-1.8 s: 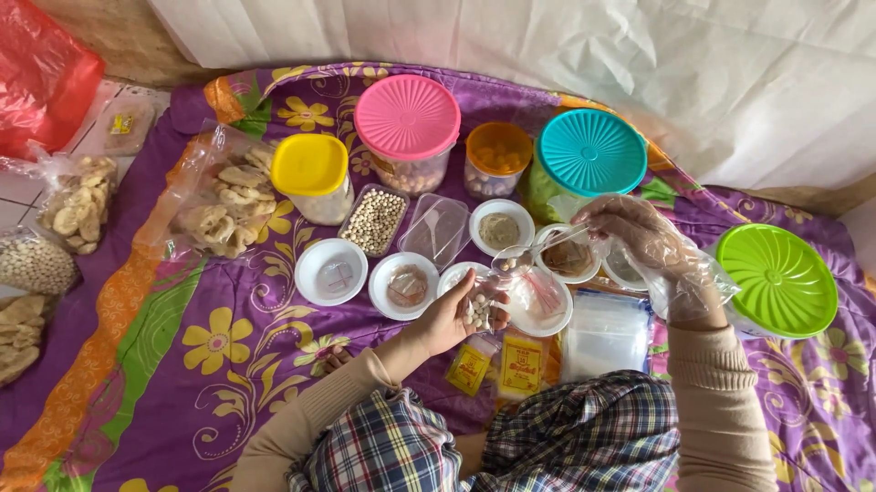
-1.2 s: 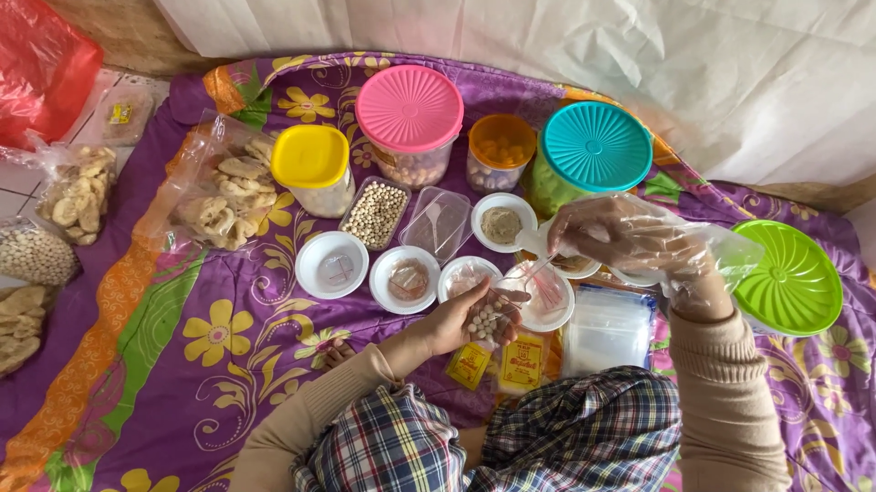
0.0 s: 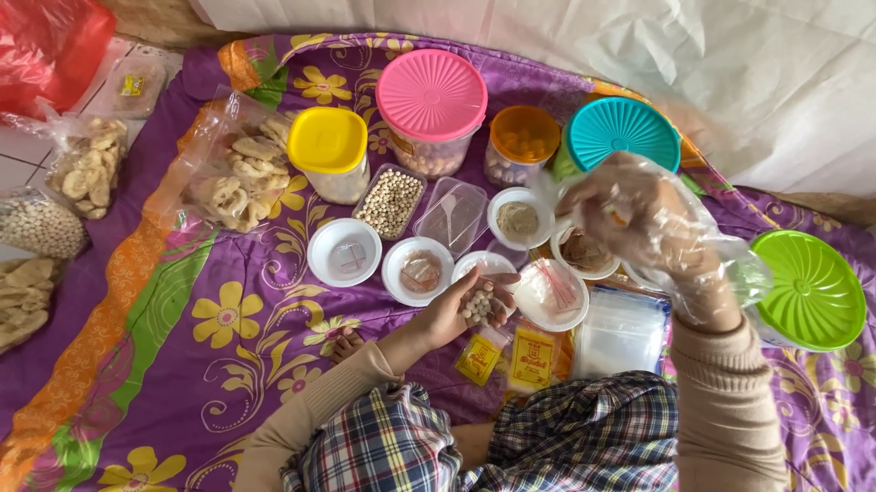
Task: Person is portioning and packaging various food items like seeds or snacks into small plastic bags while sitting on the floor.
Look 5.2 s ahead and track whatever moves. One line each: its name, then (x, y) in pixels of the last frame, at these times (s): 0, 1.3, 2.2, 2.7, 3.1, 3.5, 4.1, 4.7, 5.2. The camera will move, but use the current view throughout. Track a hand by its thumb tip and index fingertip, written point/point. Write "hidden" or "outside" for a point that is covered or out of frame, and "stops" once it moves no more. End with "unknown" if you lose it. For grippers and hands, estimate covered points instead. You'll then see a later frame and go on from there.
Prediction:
small zip bag of white seeds: (478, 303) (420, 281) (392, 290) (395, 297) (399, 303) (439, 288) (613, 318) (612, 352) (614, 356)
clear rectangular lid: (452, 215) (452, 215) (447, 215) (413, 209) (389, 196) (393, 203) stops
left hand: (474, 265)/(515, 281) (425, 263)/(416, 268) (388, 263)/(387, 269) (387, 269)/(386, 274) (391, 275)/(391, 278) (440, 258)/(435, 267) (623, 281)/(616, 284) (628, 333)/(622, 325) (627, 351)/(623, 338)
right hand: (584, 210)/(568, 205) (379, 244)/(372, 236) (440, 258)/(441, 250) (409, 246)/(413, 238) (388, 233)/(398, 227) (456, 244)/(456, 236) (621, 346)/(624, 322) (607, 364)/(612, 354) (631, 363)/(633, 350)

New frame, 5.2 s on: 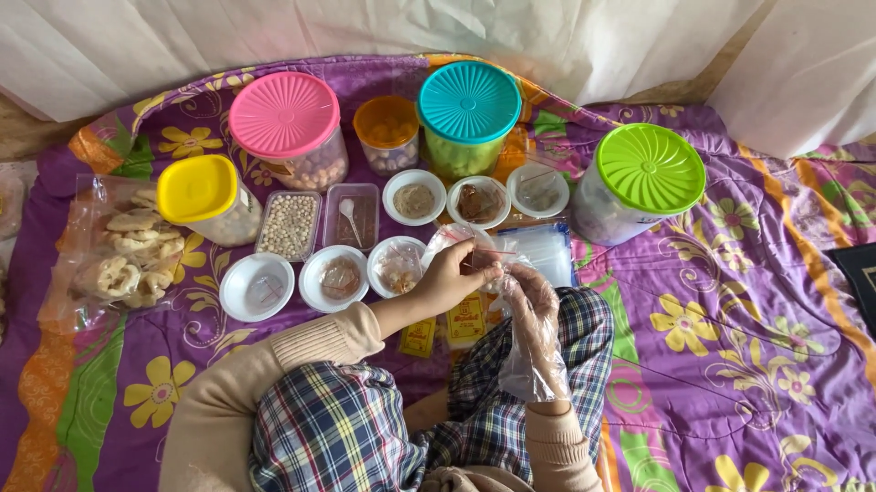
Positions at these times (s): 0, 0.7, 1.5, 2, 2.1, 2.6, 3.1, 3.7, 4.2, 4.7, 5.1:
small zip bag of white seeds: (494, 277) (490, 284) (482, 294) (481, 299) (481, 299) (484, 303) (482, 307) (481, 312) (477, 307) (377, 254) (336, 309)
left hand: (503, 269)/(499, 261) (490, 274)/(486, 276) (490, 275)/(495, 276) (483, 279)/(489, 274) (484, 279)/(490, 275) (485, 277)/(488, 282) (488, 281)/(487, 288) (487, 288)/(486, 292) (484, 285)/(485, 289) (363, 245)/(364, 242) (316, 294)/(317, 294)
right hand: (505, 278)/(507, 266) (489, 281)/(498, 274) (500, 278)/(506, 280) (502, 276)/(504, 281) (505, 277)/(506, 282) (508, 284)/(509, 286) (495, 287)/(496, 292) (488, 288)/(492, 292) (502, 287)/(505, 291) (466, 276)/(475, 265) (423, 279)/(428, 280)

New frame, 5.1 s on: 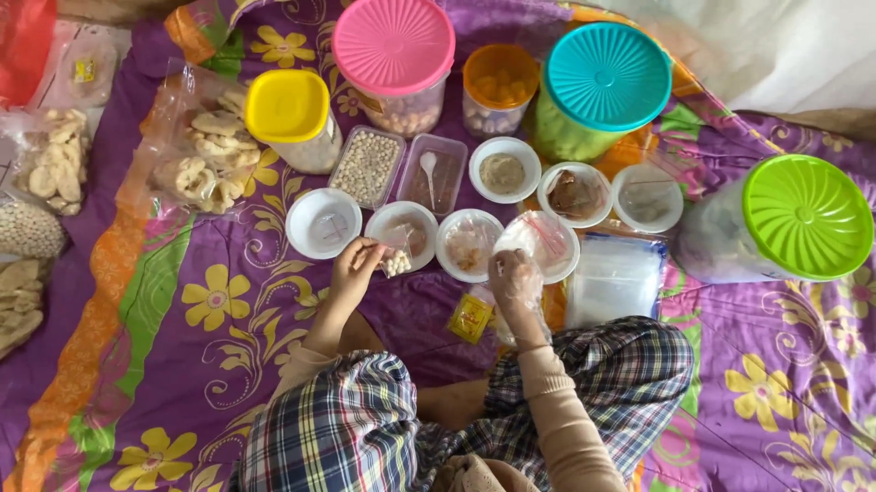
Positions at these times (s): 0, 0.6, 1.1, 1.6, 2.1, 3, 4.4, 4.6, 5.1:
small zip bag of white seeds: (396, 261) (379, 258) (387, 256) (439, 296) stops
small zip bag of brown pieces: (468, 254) (512, 241) (486, 257) (469, 300) (450, 311) stops
small clear sachet of pale powder: hidden (470, 240) (470, 240) (470, 240) (470, 240) (477, 246) (481, 241) (496, 248) (480, 243)
left hand: (385, 246)/(385, 246) (363, 245)/(365, 244) (377, 247)/(377, 246) (440, 289)/(440, 286) (438, 291)/(433, 277) (466, 257)/(469, 234) (475, 225)/(477, 222) (491, 239)/(494, 236) (475, 233)/(477, 227)
right hand: (492, 257)/(496, 259) (551, 229)/(547, 235) (525, 242)/(524, 246) (484, 285)/(484, 283) (513, 309)/(512, 287) (612, 279)/(607, 262) (577, 273)/(576, 263) (543, 263)/(547, 253) (543, 264)/(545, 268)

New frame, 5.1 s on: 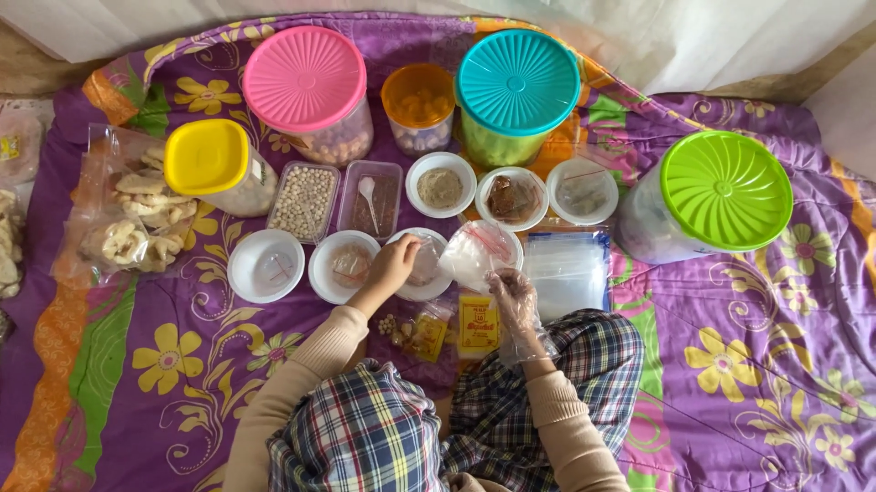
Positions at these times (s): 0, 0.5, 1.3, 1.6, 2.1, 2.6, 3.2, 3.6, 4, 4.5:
left hand: (419, 250)/(421, 243) (482, 294)/(492, 254) (472, 290)/(482, 258) (480, 300)/(483, 256) (484, 294)/(481, 256) (480, 297)/(483, 263) (475, 290)/(480, 262) (443, 251)/(438, 226) (419, 226)/(413, 205) (422, 219)/(414, 198)
right hand: (485, 272)/(489, 275) (487, 281)/(489, 282) (490, 277)/(486, 285) (488, 278)/(486, 285) (501, 275)/(489, 284) (484, 277)/(485, 276) (462, 277)/(466, 269) (447, 227)/(452, 227) (455, 216)/(466, 207) (479, 182)/(491, 191)

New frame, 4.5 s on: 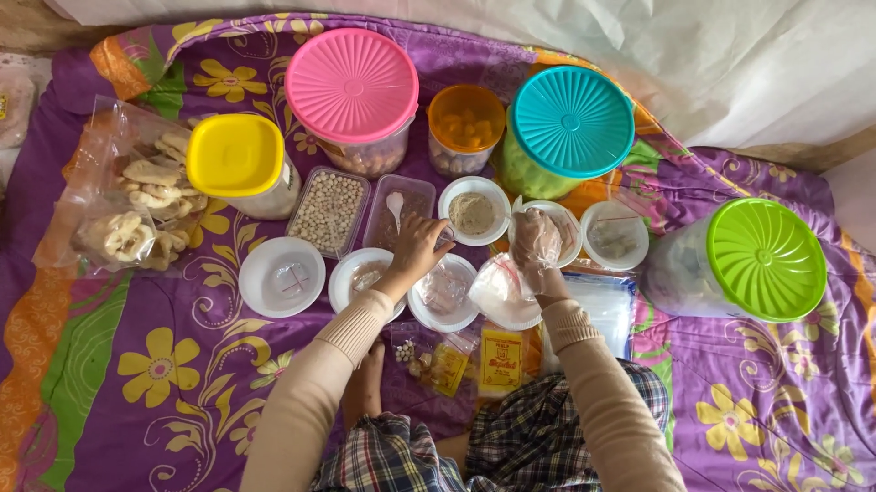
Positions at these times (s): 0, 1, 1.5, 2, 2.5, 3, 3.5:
small sachet of beige powder: (471, 213) (471, 213) (476, 213) (476, 211) (475, 211) (473, 204) (455, 204)
left hand: (453, 244)/(448, 222) (456, 232)/(456, 208) (465, 224)/(464, 202) (473, 223)/(470, 201) (479, 225)/(473, 200) (480, 220)/(471, 193) (460, 212)/(451, 188)
right hand: (511, 211)/(520, 221) (526, 229)/(518, 224) (537, 214)/(530, 211) (534, 209)/(526, 206) (510, 204)/(511, 205) (486, 182)/(489, 188) (528, 196)/(528, 199)

